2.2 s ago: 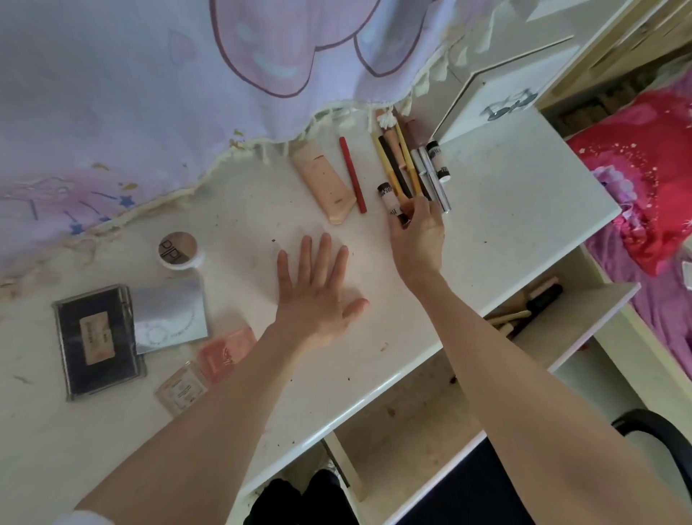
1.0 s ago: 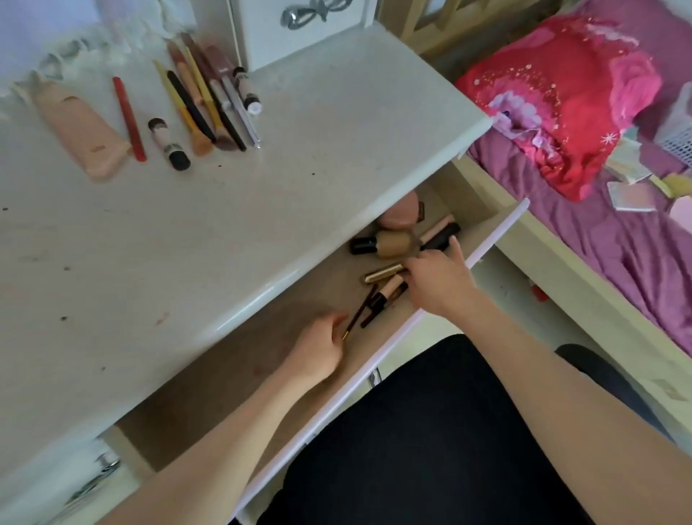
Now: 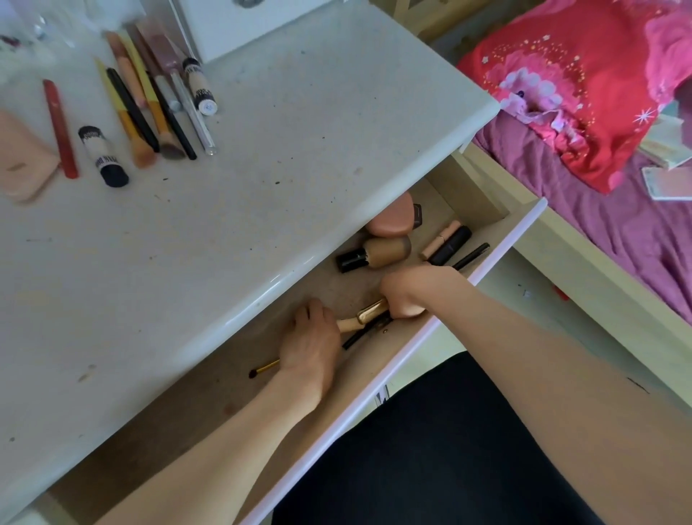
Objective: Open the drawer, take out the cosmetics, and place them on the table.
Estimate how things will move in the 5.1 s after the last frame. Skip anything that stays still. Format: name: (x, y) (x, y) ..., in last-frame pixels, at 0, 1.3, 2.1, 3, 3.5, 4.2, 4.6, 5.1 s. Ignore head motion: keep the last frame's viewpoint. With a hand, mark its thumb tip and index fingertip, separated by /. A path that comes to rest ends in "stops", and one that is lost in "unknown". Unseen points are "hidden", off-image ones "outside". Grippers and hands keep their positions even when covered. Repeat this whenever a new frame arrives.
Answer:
thin gold brush and beige concealer tube: (319, 338) (45, 96) (102, 90) (98, 125) stops
gold tube and long black pencil: (378, 312) (178, 109) (143, 91) (131, 104) stops
black eyeliner pencil: (469, 258) (469, 258) (469, 258) (469, 258) (469, 258) (375, 327) (371, 332) (360, 329)
pink tube and navy tube: (447, 242) (447, 242) (447, 242) (447, 242) (437, 252) (431, 257) (428, 265) (410, 248)
left hand: (312, 332)/(323, 307) (74, 109)/(66, 82) (91, 94)/(110, 71) (318, 316)/(346, 280) (372, 307)/(389, 294) (374, 321)/(383, 314) (374, 323)/(381, 320) (364, 317)/(374, 310)
right hand: (400, 302)/(408, 312) (160, 105)/(162, 100) (150, 74)/(148, 69) (414, 259)/(403, 237) (449, 242)/(439, 235) (432, 261)/(421, 260) (424, 268)/(432, 271) (411, 254)/(414, 262)

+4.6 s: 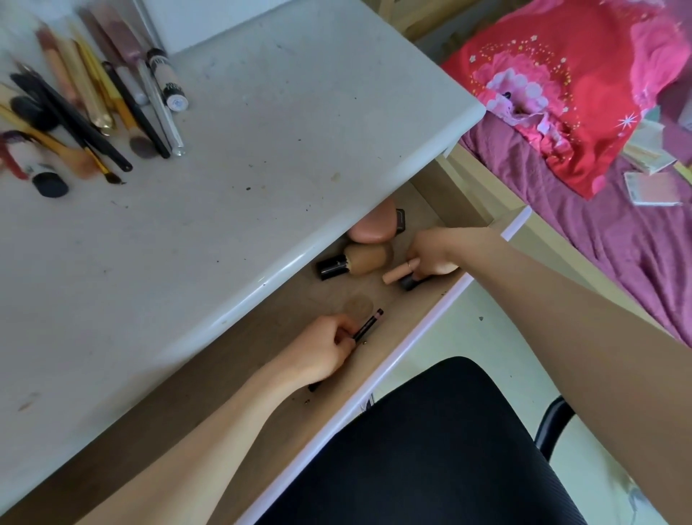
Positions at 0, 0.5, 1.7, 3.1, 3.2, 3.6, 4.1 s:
black eyeliner pencil: (350, 344) (337, 343) (28, 155) (62, 110) stops
pink tube and navy tube: (411, 272) (391, 260) (108, 88) (122, 74) stops
left hand: (354, 334)/(362, 329) (340, 333)/(351, 326) (17, 132)/(31, 130) (251, 242)/(281, 202) (318, 324)/(344, 284) (341, 403)/(357, 350) (367, 439)/(383, 382)
right hand: (407, 276)/(414, 279) (391, 266)/(395, 273) (124, 104)/(118, 114) (358, 199)/(350, 181) (386, 254)/(375, 239) (389, 313)/(425, 303) (421, 352)/(424, 355)

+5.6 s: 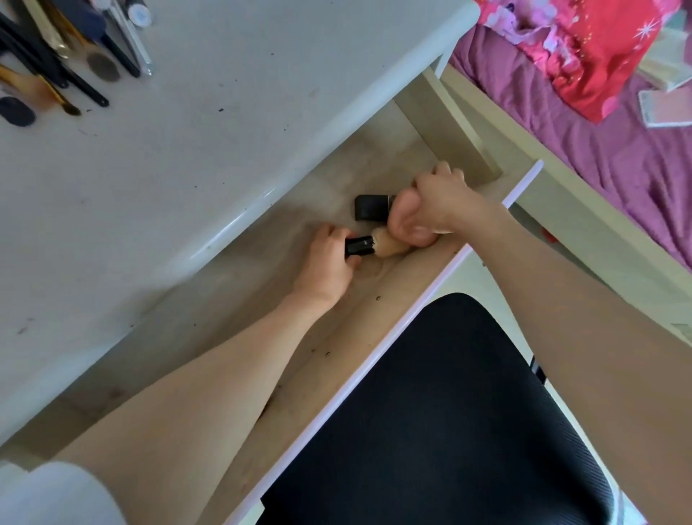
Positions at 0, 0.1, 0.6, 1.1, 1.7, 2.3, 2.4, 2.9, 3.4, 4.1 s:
foundation bottle with round black cap: (376, 244) (376, 245) (319, 265) outside outside outside outside outside stops
rounded pink compact: (412, 218) (412, 218) (416, 205) (80, 202) outside outside outside stops
left hand: (353, 256)/(352, 232) (360, 258)/(353, 241) (321, 261)/(317, 263) outside outside outside outside outside outside outside
right hand: (410, 222)/(416, 193) (407, 223)/(419, 192) (426, 185)/(436, 161) (65, 171)/(122, 144) outside outside outside outside outside outside

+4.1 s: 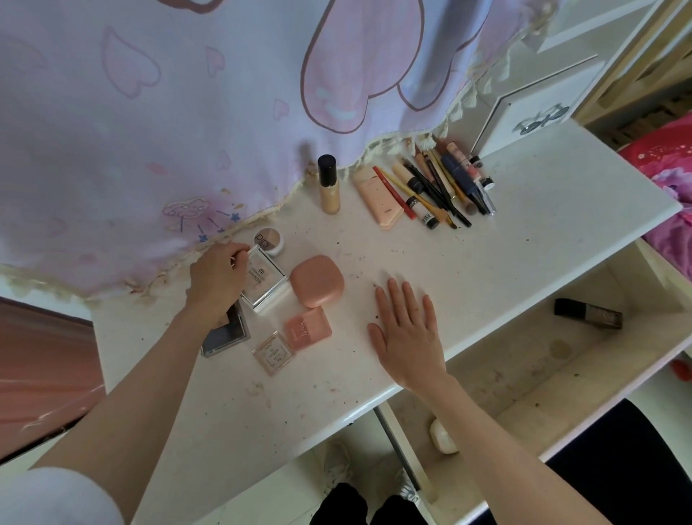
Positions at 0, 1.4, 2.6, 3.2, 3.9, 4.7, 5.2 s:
wooden desk drawer with lilac front: (530, 379) (530, 379) (530, 379) (530, 379) (530, 379) (530, 379) (534, 362)
white oval bottle with metallic cap: (444, 435) (456, 424) (382, 354) (293, 264) (308, 199) stops
square foundation bottle with black cap: (588, 314) (590, 313) (467, 336) (373, 268) (347, 194) stops
left hand: (242, 250)/(251, 246) (481, 419)/(473, 405) (406, 365)/(395, 338) (299, 264)/(287, 241) (298, 200)/(301, 181) (524, 409)/(525, 366) (513, 488)/(527, 443)
right hand: (375, 320)/(386, 295) (597, 328)/(596, 303) (454, 338)/(465, 335) (364, 280)/(376, 265) (338, 200)/(356, 192) (612, 421)/(601, 407) (598, 419)/(578, 411)

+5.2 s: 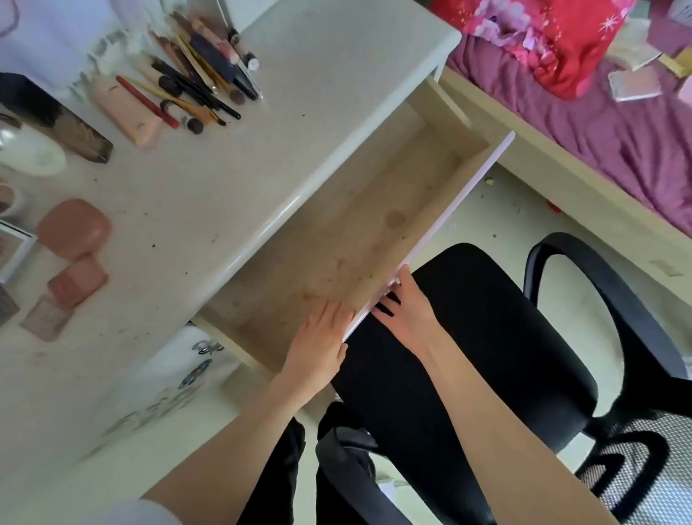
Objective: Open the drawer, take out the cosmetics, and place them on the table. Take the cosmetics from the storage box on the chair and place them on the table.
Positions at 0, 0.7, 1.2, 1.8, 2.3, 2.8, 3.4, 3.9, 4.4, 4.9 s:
wooden desk drawer with lilac front: (351, 238) (358, 208) (342, 166) (334, 152) (132, 249) hidden hidden hidden hidden hidden
left hand: (341, 352)/(349, 312) (301, 325)/(278, 251) (261, 283)/(238, 229) (251, 262)/(240, 223) outside unknown
right hand: (393, 270)/(380, 269) (368, 250)/(361, 246) (334, 198)/(319, 198) (307, 202)/(308, 204) outside unknown

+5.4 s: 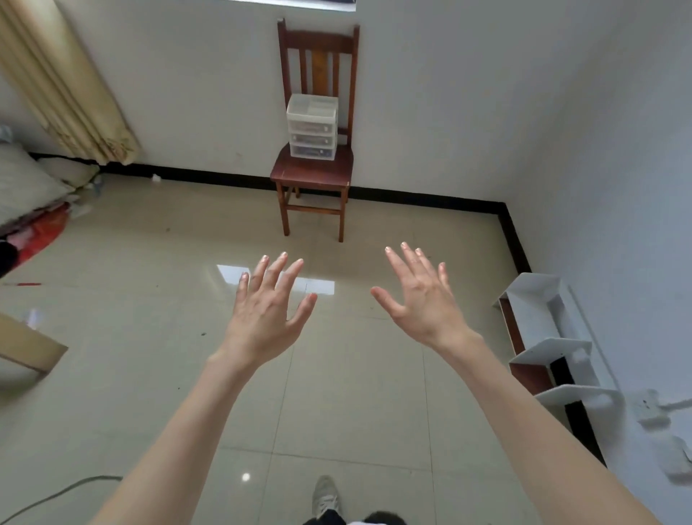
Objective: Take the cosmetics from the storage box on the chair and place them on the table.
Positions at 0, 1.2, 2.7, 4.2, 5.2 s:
clear plastic storage box drawer: (311, 128) (311, 128) (307, 128) (305, 140) (307, 135)
peach eyeshadow palette: hidden hidden hidden (308, 116) (313, 134)
left hand: (310, 296)/(298, 255) (287, 82)/(281, 80) (300, 114)/(309, 125) (297, 133)/(301, 145) (295, 131)/(294, 133)
right hand: (373, 286)/(388, 243) (314, 84)/(321, 69) (320, 114)/(321, 108) (317, 115)/(316, 112) (319, 133)/(321, 137)

